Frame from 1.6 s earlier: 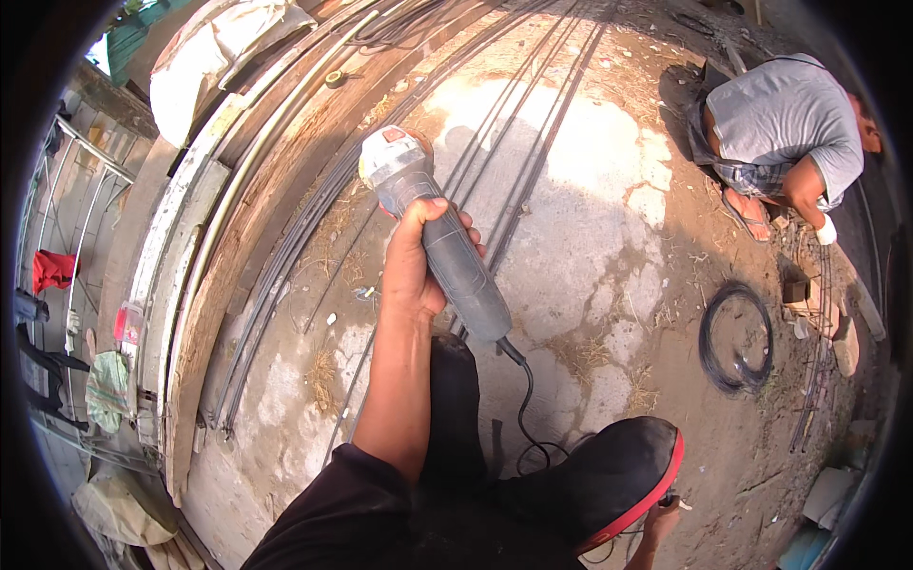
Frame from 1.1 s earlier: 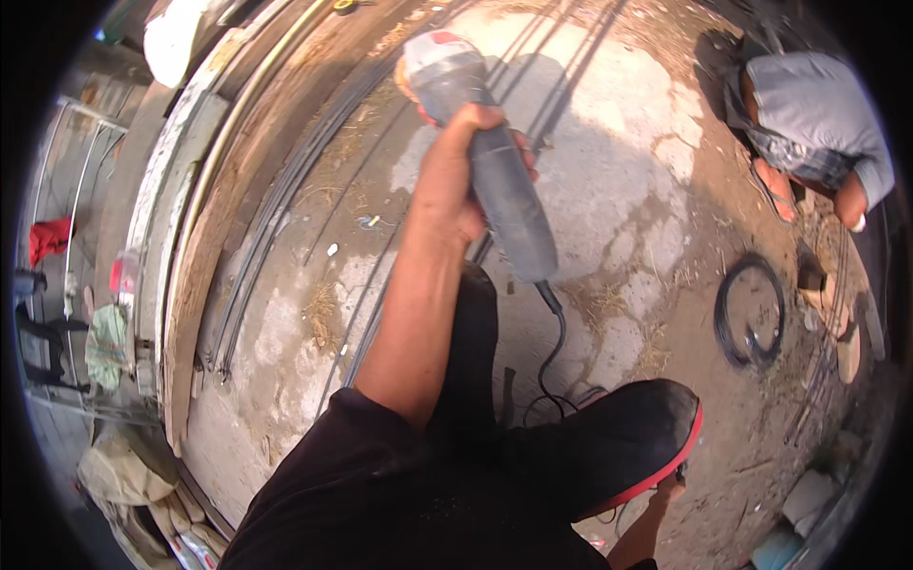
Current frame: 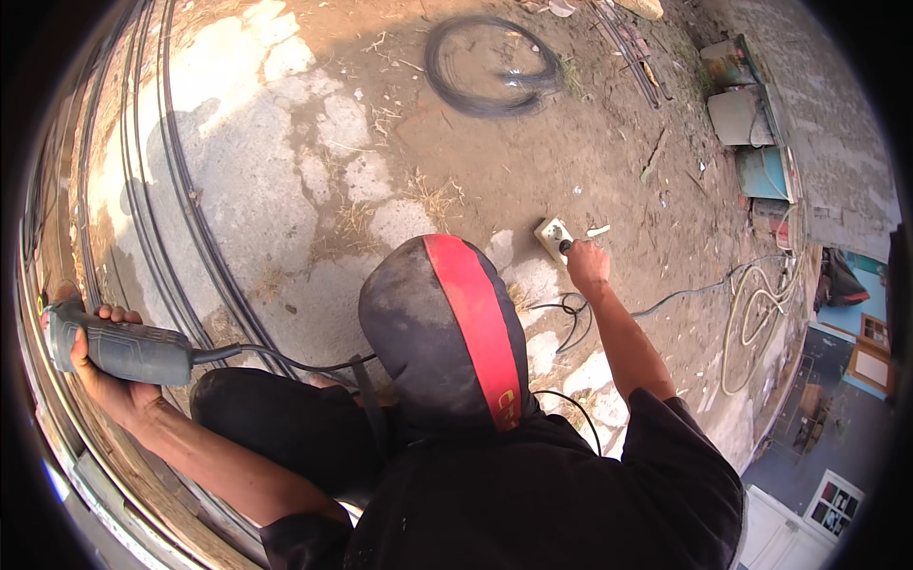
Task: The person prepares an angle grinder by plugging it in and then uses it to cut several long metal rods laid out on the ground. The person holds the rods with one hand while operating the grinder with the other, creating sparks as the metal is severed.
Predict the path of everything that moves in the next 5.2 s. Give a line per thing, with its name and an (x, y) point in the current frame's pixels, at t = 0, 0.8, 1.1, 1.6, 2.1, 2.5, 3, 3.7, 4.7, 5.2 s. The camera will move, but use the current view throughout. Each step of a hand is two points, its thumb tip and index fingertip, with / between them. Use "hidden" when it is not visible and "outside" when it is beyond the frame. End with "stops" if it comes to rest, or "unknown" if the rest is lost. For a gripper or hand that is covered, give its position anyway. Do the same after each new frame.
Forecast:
angle grinder: (120, 348) (118, 295) (152, 258) hidden hidden hidden hidden (191, 91) (188, 106) (185, 107)
bunch of long metal rods: (200, 235) (200, 235) (200, 235) (200, 235) (200, 235) (200, 235) (200, 235) (211, 195) (203, 184) (199, 186)
left hand: (82, 331)/(99, 308) (123, 270)/(126, 272) (203, 281)/(177, 282) unknown
right hand: (566, 253)/(575, 255) (539, 224)/(549, 213) (183, 246)/(217, 220) unknown

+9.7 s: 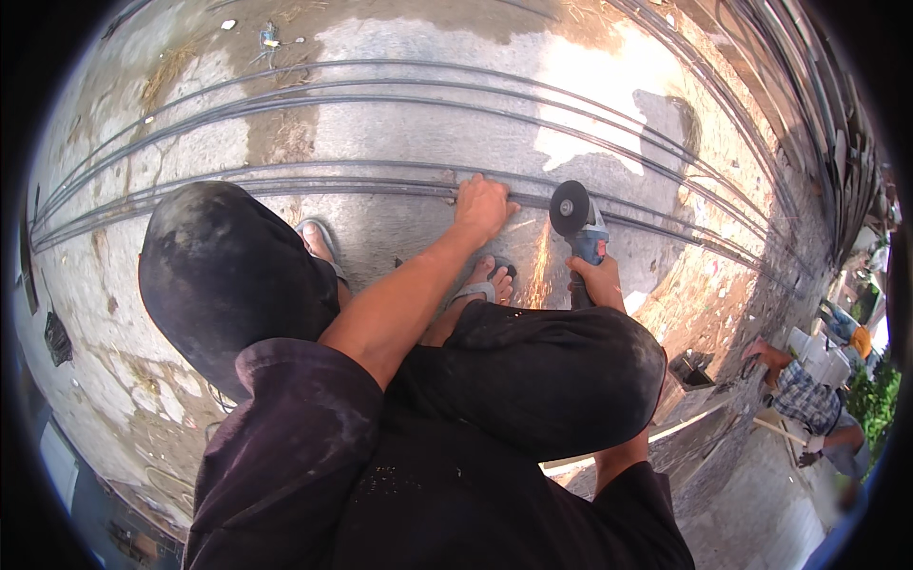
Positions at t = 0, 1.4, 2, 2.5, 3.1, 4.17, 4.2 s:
angle grinder: (585, 239) (587, 241) (580, 236) (577, 243) (582, 243) (612, 263) (616, 265)
left hand: (519, 208)/(501, 198) (520, 208)/(503, 200) (506, 203)/(490, 195) (507, 207)/(490, 197) (516, 208)/(500, 199) (526, 157)/(516, 138) (528, 151)/(519, 129)
right hand: (570, 259)/(577, 260) (571, 261)/(578, 263) (567, 259)/(576, 258) (561, 270)/(565, 268) (568, 265)/(572, 267) (592, 282)/(596, 284) (596, 285)/(600, 287)

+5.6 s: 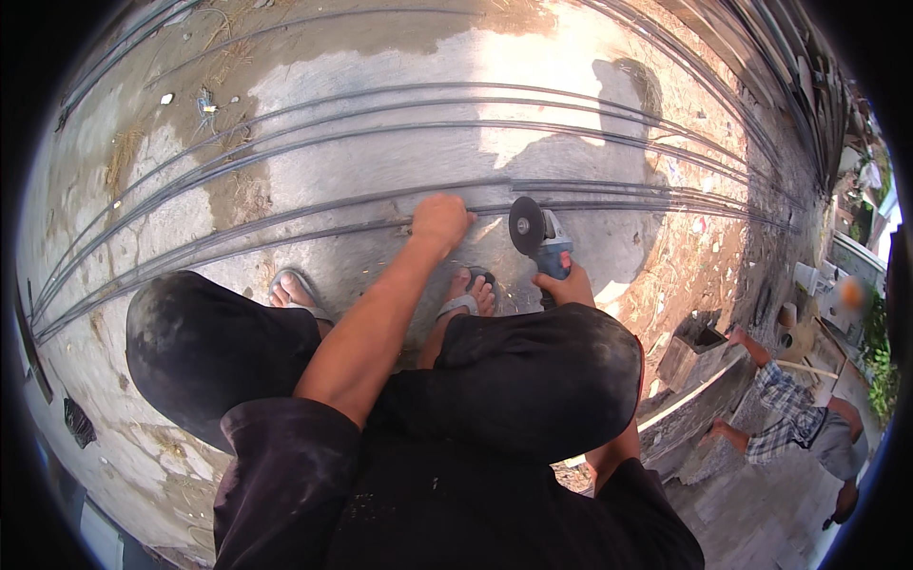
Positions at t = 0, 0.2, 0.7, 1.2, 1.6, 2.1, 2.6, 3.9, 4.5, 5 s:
angle grinder: (549, 251) (550, 249) (552, 234) stops
right hand: (537, 277)/(550, 267) (539, 274)/(552, 265) (538, 260)/(549, 255) (541, 265)/(549, 265) (540, 263)/(549, 262) (540, 261)/(550, 261) (541, 258)/(550, 259) (541, 253)/(549, 256) (544, 259)/(554, 261) (541, 261)/(549, 261)

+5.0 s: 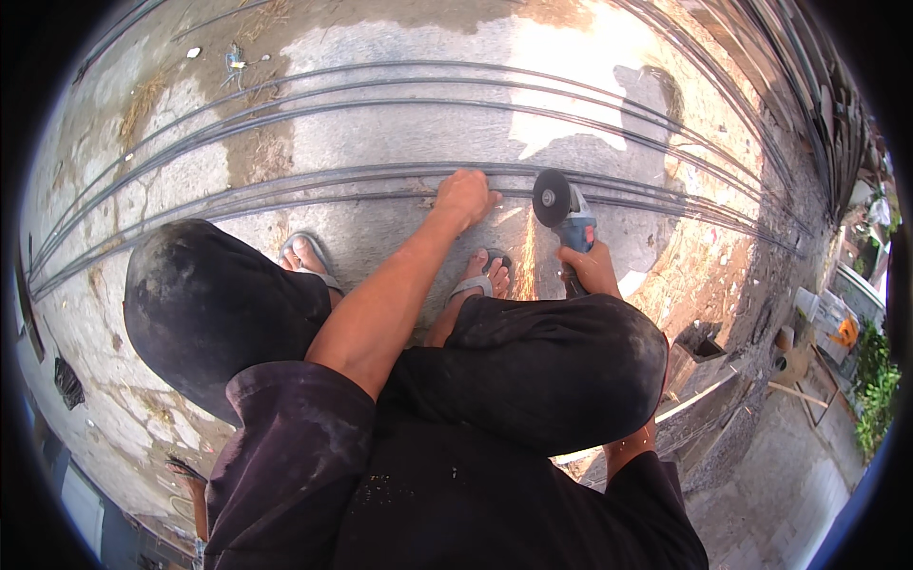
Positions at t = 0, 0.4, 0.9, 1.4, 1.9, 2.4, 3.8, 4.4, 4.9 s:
angle grinder: (573, 227) (574, 227) (572, 231) (608, 240) (609, 242) (618, 236) (608, 237) stops
left hand: (499, 195)/(478, 192) (499, 195)/(479, 194) (498, 195)/(478, 196) (501, 134)/(481, 121) (476, 167)/(468, 153) (496, 200)/(464, 194) stops
right hand: (560, 251)/(566, 252) (561, 253)/(568, 253) (560, 255)/(568, 257) (591, 256)/(593, 262) (593, 260)/(593, 264) (605, 255)/(610, 255) (594, 256)/(599, 254) stops

